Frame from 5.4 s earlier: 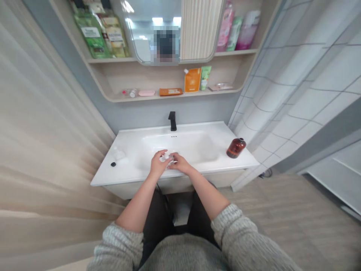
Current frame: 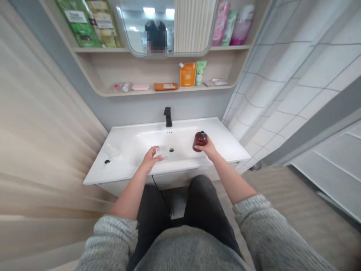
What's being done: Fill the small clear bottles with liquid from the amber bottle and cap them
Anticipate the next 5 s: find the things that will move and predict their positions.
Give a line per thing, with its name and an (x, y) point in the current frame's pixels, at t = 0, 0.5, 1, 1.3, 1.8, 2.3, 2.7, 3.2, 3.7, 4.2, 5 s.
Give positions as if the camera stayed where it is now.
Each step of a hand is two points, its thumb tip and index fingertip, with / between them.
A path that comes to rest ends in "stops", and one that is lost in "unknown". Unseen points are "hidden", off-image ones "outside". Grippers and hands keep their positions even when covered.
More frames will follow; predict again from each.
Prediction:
small clear bottle: (162, 152) (159, 151) (158, 151) (156, 147) stops
amber bottle: (200, 141) (175, 146) (171, 149) stops
left hand: (164, 158)/(159, 148) (161, 155)/(155, 146) (161, 156)/(156, 148) (159, 154)/(155, 144) (159, 153)/(157, 143) (159, 154)/(158, 142) (158, 154)/(158, 141) stops
right hand: (196, 146)/(199, 137) (171, 151)/(174, 142) (170, 158)/(170, 147) (170, 159)/(169, 147) stops

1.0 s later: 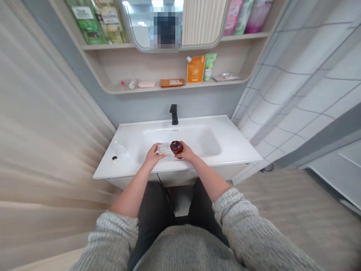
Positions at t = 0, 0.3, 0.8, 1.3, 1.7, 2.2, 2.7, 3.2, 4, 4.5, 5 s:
left hand: (166, 155)/(161, 146) (164, 152)/(160, 142) (164, 152)/(162, 140) (164, 153)/(163, 140) (163, 152)/(164, 139) (163, 151)/(164, 139) stops

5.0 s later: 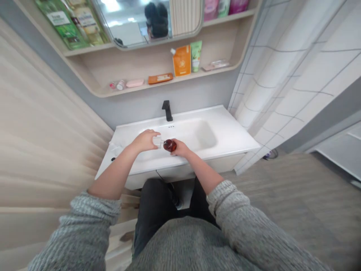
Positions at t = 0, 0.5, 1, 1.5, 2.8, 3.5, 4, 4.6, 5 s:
small clear bottle: (157, 141) (158, 141) (159, 141) (160, 138) (165, 134) (166, 135) (165, 135) (156, 138) (152, 144)
left hand: (157, 148)/(161, 135) (157, 147)/(161, 136) (156, 146)/(163, 136) (157, 143)/(164, 134) (161, 138)/(170, 131) (163, 138)/(171, 133) (161, 137)/(171, 132) (160, 144)/(156, 132) (155, 148)/(148, 144)

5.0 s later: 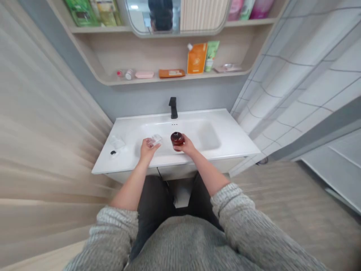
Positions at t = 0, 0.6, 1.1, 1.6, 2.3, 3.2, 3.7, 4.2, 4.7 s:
small clear bottle: (156, 140) (157, 142) (160, 143) (160, 143) (164, 144) (167, 143) (168, 145) (167, 146) (172, 142)
white pump top with tube: hidden hidden hidden hidden hidden hidden (115, 158) (134, 150) (152, 142)
amber bottle: (178, 141) (198, 136) (235, 129) stops
left hand: (159, 144)/(151, 140) (161, 145)/(153, 140) (163, 147)/(155, 141) (163, 147)/(155, 141) (164, 150)/(160, 140) (116, 152)/(113, 152) (116, 159)/(113, 156) (136, 150)/(135, 147) (154, 140)/(155, 141)
right hand: (174, 148)/(177, 136) (193, 141)/(199, 132) (228, 131)/(237, 126) (231, 132)/(244, 125) (168, 152)/(168, 139) (168, 149)/(171, 142) (167, 150)/(171, 143) (167, 152)/(170, 142) (172, 149)/(174, 139)

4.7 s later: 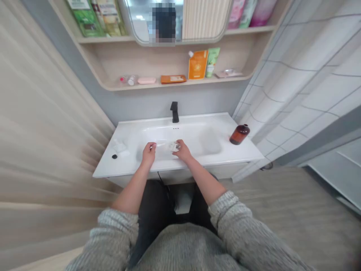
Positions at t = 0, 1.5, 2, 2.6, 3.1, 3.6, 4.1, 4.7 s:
white pump top with tube: (153, 147) (162, 151) (162, 151) (164, 151) stops
left hand: (155, 145)/(156, 146) (165, 150)/(163, 152) (163, 154)/(164, 148) (165, 152)/(164, 151) (163, 151)/(164, 151) (163, 154)/(164, 149) (165, 152)/(164, 151) (165, 151)/(165, 151)
right hand: (173, 154)/(176, 143) (168, 159)/(167, 147) stops

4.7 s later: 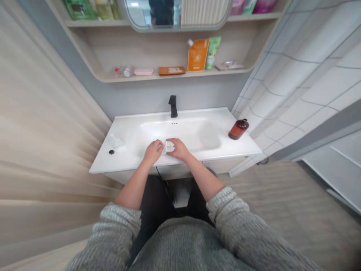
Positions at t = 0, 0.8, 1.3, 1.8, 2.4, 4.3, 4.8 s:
small clear bottle: (170, 147) (166, 146) (124, 156) (113, 157) stops
white pump top with tube: (163, 146) (164, 139) (118, 152) (107, 153) stops
amber bottle: (239, 129) (239, 129) (239, 129) (239, 129) (239, 129) (178, 142) (178, 142)
left hand: (163, 146)/(163, 145) (165, 148)/(162, 138) (129, 160)/(118, 153) unknown
right hand: (167, 154)/(165, 141) (166, 147)/(167, 141) (167, 145)/(167, 139) (168, 147)/(168, 143) (174, 144)/(177, 146) (173, 148)/(178, 138) (173, 149)/(179, 138)

